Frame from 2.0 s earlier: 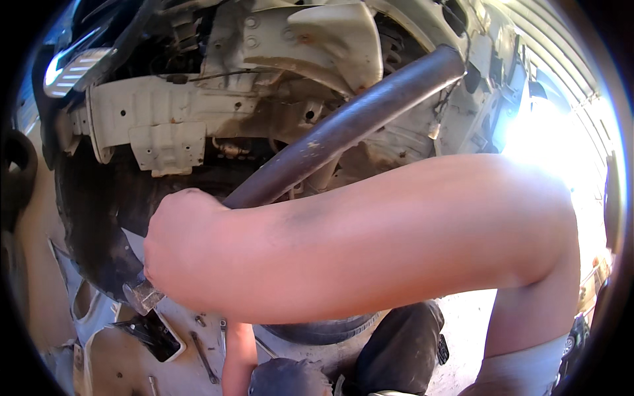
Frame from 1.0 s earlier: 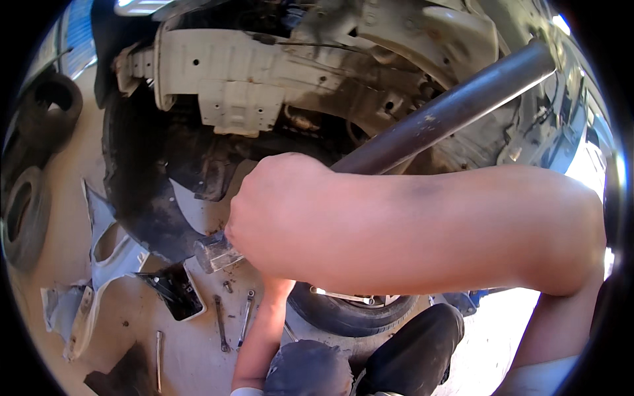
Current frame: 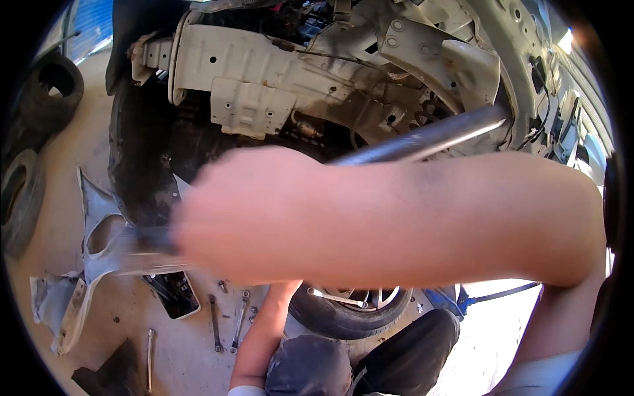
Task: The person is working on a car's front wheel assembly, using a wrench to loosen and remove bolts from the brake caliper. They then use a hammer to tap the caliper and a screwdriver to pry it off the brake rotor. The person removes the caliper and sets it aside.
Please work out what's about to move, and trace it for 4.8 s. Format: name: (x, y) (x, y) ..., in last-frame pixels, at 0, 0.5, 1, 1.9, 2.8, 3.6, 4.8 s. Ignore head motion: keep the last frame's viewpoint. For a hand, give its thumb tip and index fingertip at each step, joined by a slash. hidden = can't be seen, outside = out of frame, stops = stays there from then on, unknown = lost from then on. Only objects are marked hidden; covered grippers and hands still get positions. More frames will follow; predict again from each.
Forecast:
hammer with metal pipe handle: (362, 158) (371, 120) (411, 142) (373, 154) (349, 133) outside (451, 226)
yellow-handled screwdriver: hidden hidden hidden hidden (300, 242) (312, 229) (302, 247)
left hand: (303, 240)/(293, 230) (297, 238)/(289, 230) (290, 239)/(285, 231) (299, 249)/(293, 238) (316, 237)/(311, 232) (315, 238)/(309, 225) (153, 265)/(159, 247)
right hand: (248, 248)/(243, 239) (246, 222)/(233, 210) (259, 230)/(241, 218) (295, 246)/(275, 238) (248, 227)/(251, 208) (180, 239)/(187, 211) (451, 249)/(453, 247)

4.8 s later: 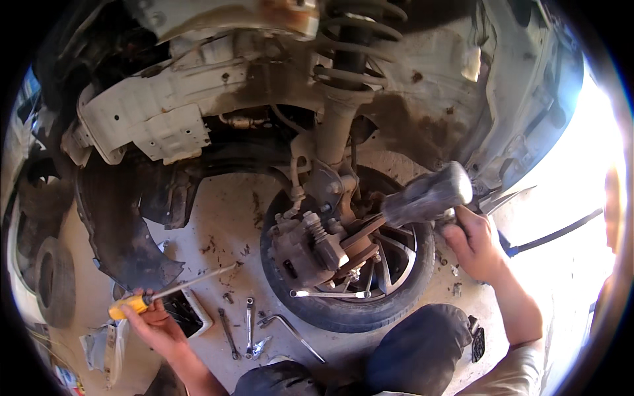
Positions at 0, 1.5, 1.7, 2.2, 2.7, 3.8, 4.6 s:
hammer with metal pipe handle: (428, 198) (411, 261) (414, 252) (437, 279) stops
yellow-handled screwdriver: (163, 293) (336, 340) stops
brake rotor and caliper assembly: (322, 249) (322, 249) (322, 249) (325, 254) (322, 255) (341, 244) (328, 254)
left hand: (127, 307)/(133, 291) (258, 292)/(249, 279) (276, 271)/(247, 245) (279, 236)/(255, 214) (269, 237)/(251, 217) (302, 276)/(265, 236) (312, 261)/(272, 231)
right hand: (442, 231)/(451, 222) (415, 265)/(420, 256) (415, 249)/(419, 243) (349, 198)/(348, 193) (342, 207)/(342, 200) (377, 239)/(370, 188) (368, 245)/(362, 188)

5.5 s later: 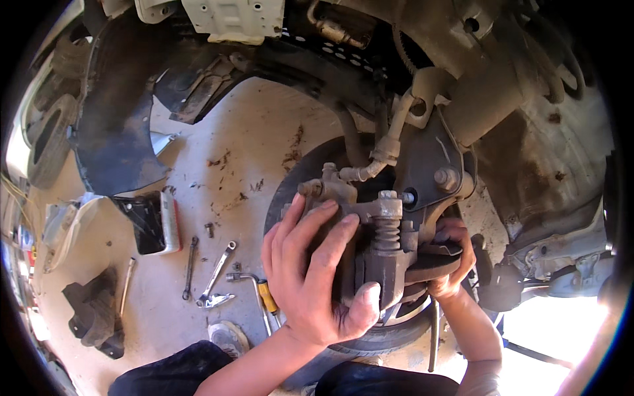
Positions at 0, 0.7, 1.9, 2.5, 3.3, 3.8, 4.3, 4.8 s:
long offset ring wrench: (352, 308) (352, 308) (352, 308) (328, 344) (509, 176) (489, 158) (447, 127) (422, 114)
brake rotor and caliper assembly: (376, 252) (393, 276) (374, 227) (342, 250) (372, 245) (371, 246) (367, 251) (365, 250)
left hand: (382, 285)/(344, 220) (436, 382)/(457, 364) (248, 297)/(249, 288) (284, 344)/(302, 331) (384, 149)/(357, 102) (394, 163)/(369, 114) (394, 167)/(373, 119) (394, 166)/(374, 121)
right hand: (427, 275)/(440, 236) (432, 244)/(450, 244) (437, 266)/(445, 217) (450, 286)/(461, 253) (536, 192)/(513, 211) (516, 169)/(494, 180) (473, 139)/(456, 147) (452, 113)/(436, 130)

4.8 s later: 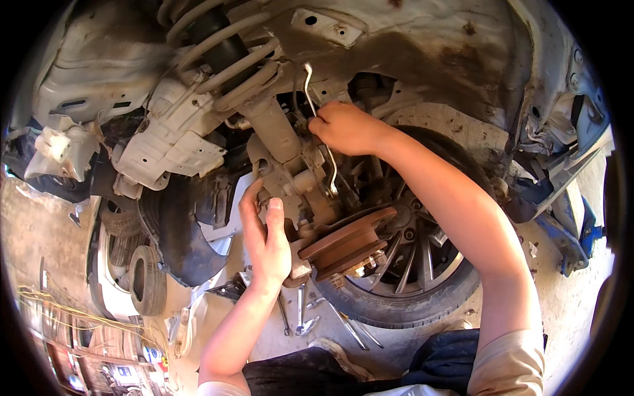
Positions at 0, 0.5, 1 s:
long offset ring wrench: (319, 127) (335, 123) (424, 157)
right hand: (312, 120)/(326, 132) (328, 142)/(337, 146) (389, 170)/(389, 168)

